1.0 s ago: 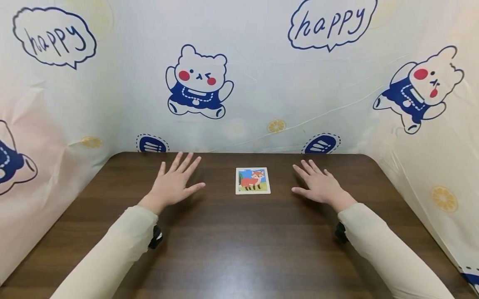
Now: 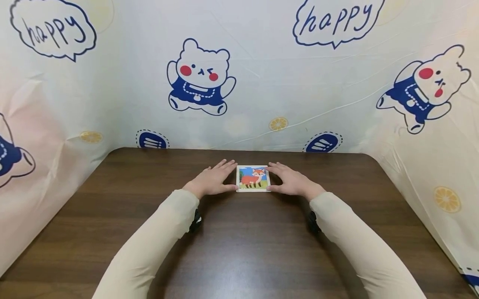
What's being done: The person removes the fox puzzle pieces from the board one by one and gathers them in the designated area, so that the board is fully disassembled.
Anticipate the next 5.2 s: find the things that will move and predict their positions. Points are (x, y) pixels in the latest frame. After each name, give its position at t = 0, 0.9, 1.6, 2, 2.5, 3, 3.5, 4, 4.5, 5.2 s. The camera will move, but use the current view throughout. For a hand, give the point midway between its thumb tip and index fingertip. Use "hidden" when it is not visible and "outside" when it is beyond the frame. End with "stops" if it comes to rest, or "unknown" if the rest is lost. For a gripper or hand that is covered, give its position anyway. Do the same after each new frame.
wooden fox puzzle board: (254, 179) (253, 179) (254, 186) (254, 191) (257, 198) (257, 209) (255, 220) stops
sky and treetop corner puzzle piece: (244, 172) (244, 172) (244, 178) (245, 183) (246, 190) (245, 199) (244, 209) stops
blue sky and fox ear puzzle piece: (254, 172) (253, 172) (253, 178) (254, 183) (256, 190) (256, 200) (255, 210) stops
fox head corner puzzle piece: (262, 172) (261, 173) (263, 178) (263, 183) (266, 190) (267, 200) (265, 210) stops
red and dark green puzzle piece: (244, 179) (244, 179) (244, 186) (245, 191) (246, 199) (246, 209) (244, 220) stops
left hand: (231, 176) (234, 180) (235, 186) (234, 192) (235, 201) (235, 211) (232, 222) stops
right hand: (259, 178) (254, 180) (256, 185) (257, 191) (260, 199) (262, 210) (262, 221) (261, 222) (247, 211) (238, 214)

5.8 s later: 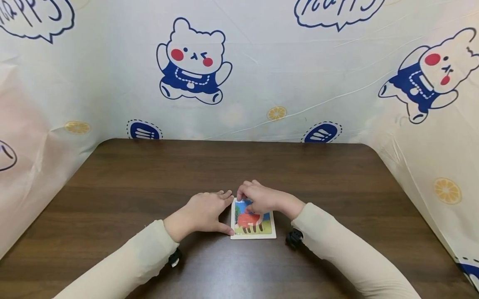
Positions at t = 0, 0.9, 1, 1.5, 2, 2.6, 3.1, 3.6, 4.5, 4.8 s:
sky and treetop corner puzzle piece: (241, 207) (241, 206) (241, 206) (241, 206) (251, 203) (274, 197) (291, 197) stops
right hand: (236, 208) (233, 205) (233, 205) (232, 203) (243, 200) (266, 194) (283, 194) (283, 192) (264, 192) (251, 199)

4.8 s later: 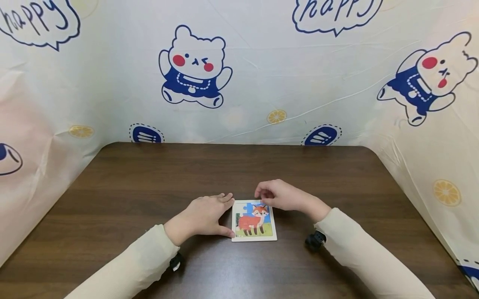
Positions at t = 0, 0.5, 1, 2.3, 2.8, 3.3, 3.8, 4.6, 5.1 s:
blue sky and fox ear puzzle piece: (252, 208) (252, 208) (251, 208) (256, 205) (267, 204) (280, 198) (296, 196) (305, 196) (305, 195)
right hand: (252, 201) (240, 210) (241, 211) (246, 206) (258, 204) (271, 199) (286, 195) (298, 195) (299, 193)

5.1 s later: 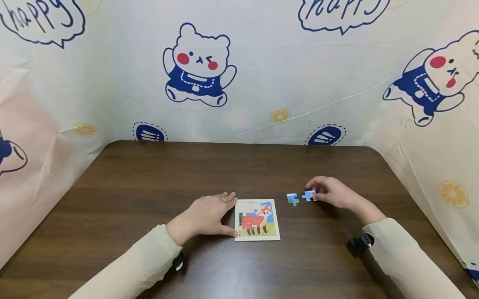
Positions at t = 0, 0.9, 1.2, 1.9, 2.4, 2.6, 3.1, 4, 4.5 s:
fox head corner puzzle piece: (266, 208) (266, 208) (266, 208) (267, 207) (267, 206) (267, 205) (266, 205) (275, 203) (293, 202)
right hand: (303, 194) (275, 196) (260, 202) (257, 213) (256, 213) (255, 210) (255, 207) (265, 202) (284, 201)

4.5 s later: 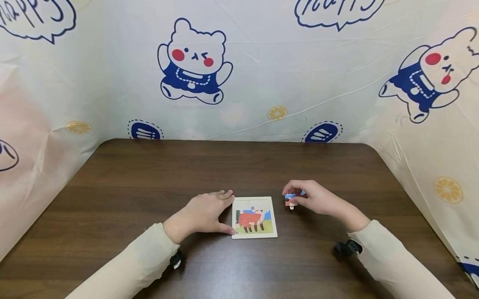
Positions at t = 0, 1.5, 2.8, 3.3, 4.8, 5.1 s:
fox head corner puzzle piece: (290, 200) (324, 193) stops
right hand: (281, 199) (315, 191) (304, 187) (268, 193) (239, 217) (239, 216)

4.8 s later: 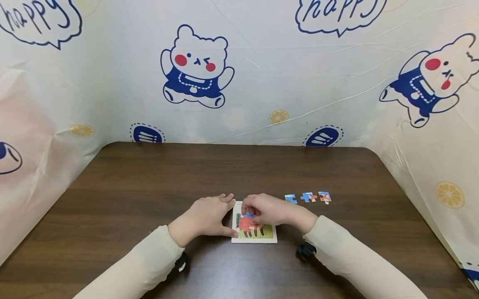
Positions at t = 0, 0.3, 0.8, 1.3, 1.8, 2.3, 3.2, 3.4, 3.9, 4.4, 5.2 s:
red and dark green puzzle piece: (242, 221) (243, 221) (243, 221) (244, 221) (254, 220) (267, 218) (291, 215) (294, 216) (295, 215) (296, 219) (296, 219)
right hand: (240, 220) (240, 219) (239, 218) (239, 217) (248, 217) (261, 215) (288, 212) (291, 213) (291, 212) (289, 208) (253, 213)

